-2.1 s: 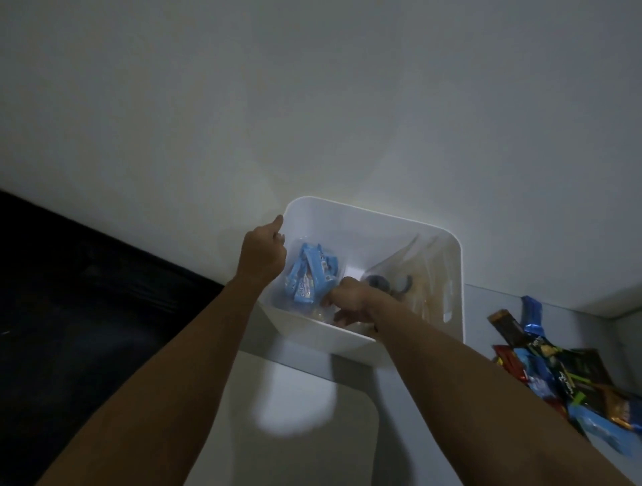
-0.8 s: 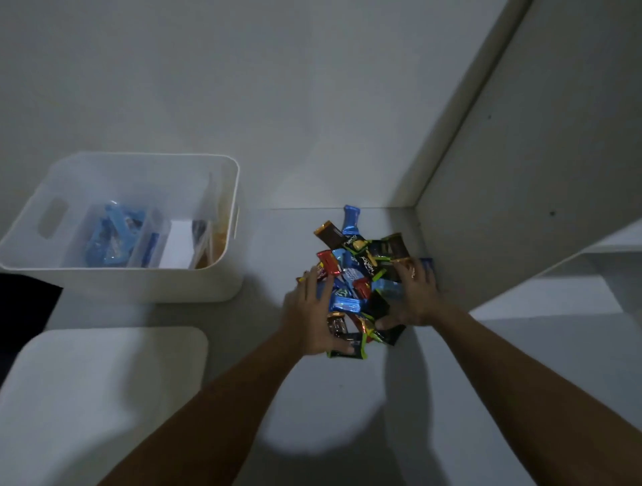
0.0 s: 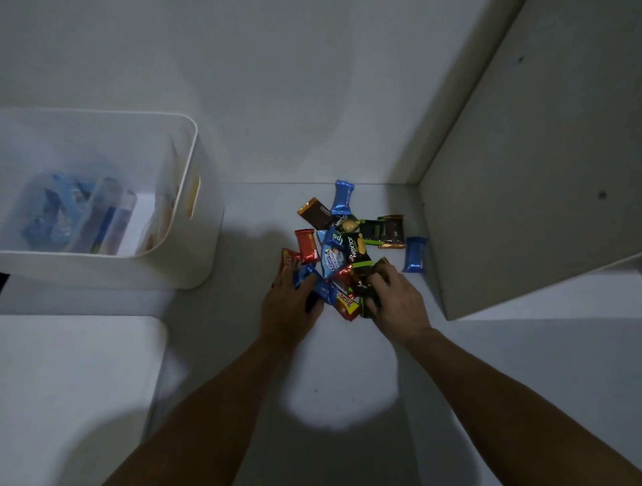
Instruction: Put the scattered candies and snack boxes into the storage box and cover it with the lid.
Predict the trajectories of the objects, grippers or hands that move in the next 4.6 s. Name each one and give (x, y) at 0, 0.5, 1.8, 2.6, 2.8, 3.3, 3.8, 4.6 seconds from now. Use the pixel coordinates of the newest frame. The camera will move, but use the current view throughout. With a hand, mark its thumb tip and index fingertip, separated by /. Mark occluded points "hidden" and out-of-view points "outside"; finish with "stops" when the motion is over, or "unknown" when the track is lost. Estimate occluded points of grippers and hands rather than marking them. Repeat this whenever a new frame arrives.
handful of mostly blue candies: (306, 279) (306, 248) (133, 223) stops
handful of black and green candies: (371, 286) (380, 230) (134, 240) stops
handful of red and light blue candies: (319, 251) (319, 251) (319, 251) (319, 251) (319, 251) (315, 251) (320, 250) (311, 218)
handful of dark snack packets: (371, 238) (371, 238) (371, 238) (371, 238) (371, 238) (374, 243) (374, 249) (366, 203)
left hand: (321, 305)/(313, 285) (308, 260)/(303, 241) (59, 164)/(86, 182) (316, 263)/(297, 223) (350, 322)/(317, 247) (336, 277)/(324, 253) (337, 273)/(319, 249) (301, 236)/(298, 223)
right hand: (366, 299)/(369, 283) (370, 241)/(373, 229) (110, 153)/(125, 158) (356, 254)/(381, 235) (355, 278)/(397, 229) (357, 255)/(370, 229) (362, 257)/(372, 232) (357, 219)/(364, 199)

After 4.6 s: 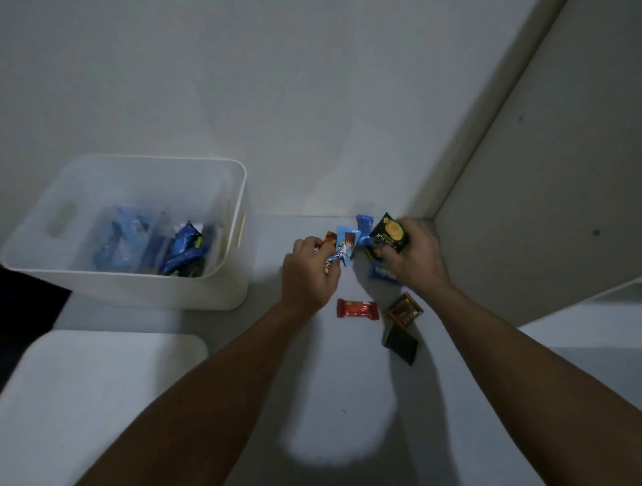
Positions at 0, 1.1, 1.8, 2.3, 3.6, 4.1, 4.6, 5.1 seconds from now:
handful of red and light blue candies: (339, 248) (180, 253) stops
handful of dark snack packets: (388, 234) (190, 230) stops
handful of blue, brown and red candies: (363, 226) (363, 226) (363, 226) (363, 226) (341, 232) (196, 164) (150, 236) (150, 236)
handful of blue and green-black snack packets: (401, 329) (401, 329) (401, 329) (395, 292) (389, 246) (246, 157) (178, 247) (178, 247)
left hand: (333, 263)/(330, 251) (120, 207)/(135, 215) (338, 294)/(332, 265) (363, 306)/(346, 272) (333, 245)/(335, 241) (179, 183)/(186, 175) (113, 185)/(134, 204) (4, 193)/(22, 225)
right hand: (382, 248)/(389, 231) (180, 147)/(198, 167) (383, 302)/(408, 282) (375, 310)/(408, 270) (383, 253)/(388, 247) (228, 165)/(244, 163) (151, 151)/(190, 185) (133, 236)/(155, 256)

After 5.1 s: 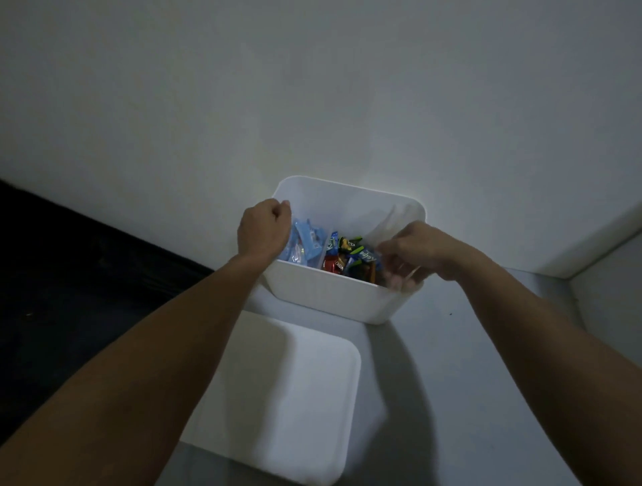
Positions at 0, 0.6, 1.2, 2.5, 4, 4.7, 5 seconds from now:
white storage box: (341, 251) (341, 251) (341, 251) (341, 251) (341, 251) (341, 251) (337, 294)
white plastic lid: (271, 396) (277, 384) (274, 367) (338, 224) (344, 239) (343, 248) (343, 241)
left hand: (283, 199)/(279, 223) (216, 338)/(201, 333) (196, 338)/(193, 337) (264, 193)/(261, 181) (334, 192)/(326, 170) (329, 205)/(323, 190) (332, 281)/(339, 218)
right hand: (377, 249)/(386, 267) (342, 382)/(355, 380) (351, 374)/(349, 370) (422, 228)/(423, 216) (370, 236)/(386, 213) (376, 218)/(398, 198) (363, 299)/(385, 233)

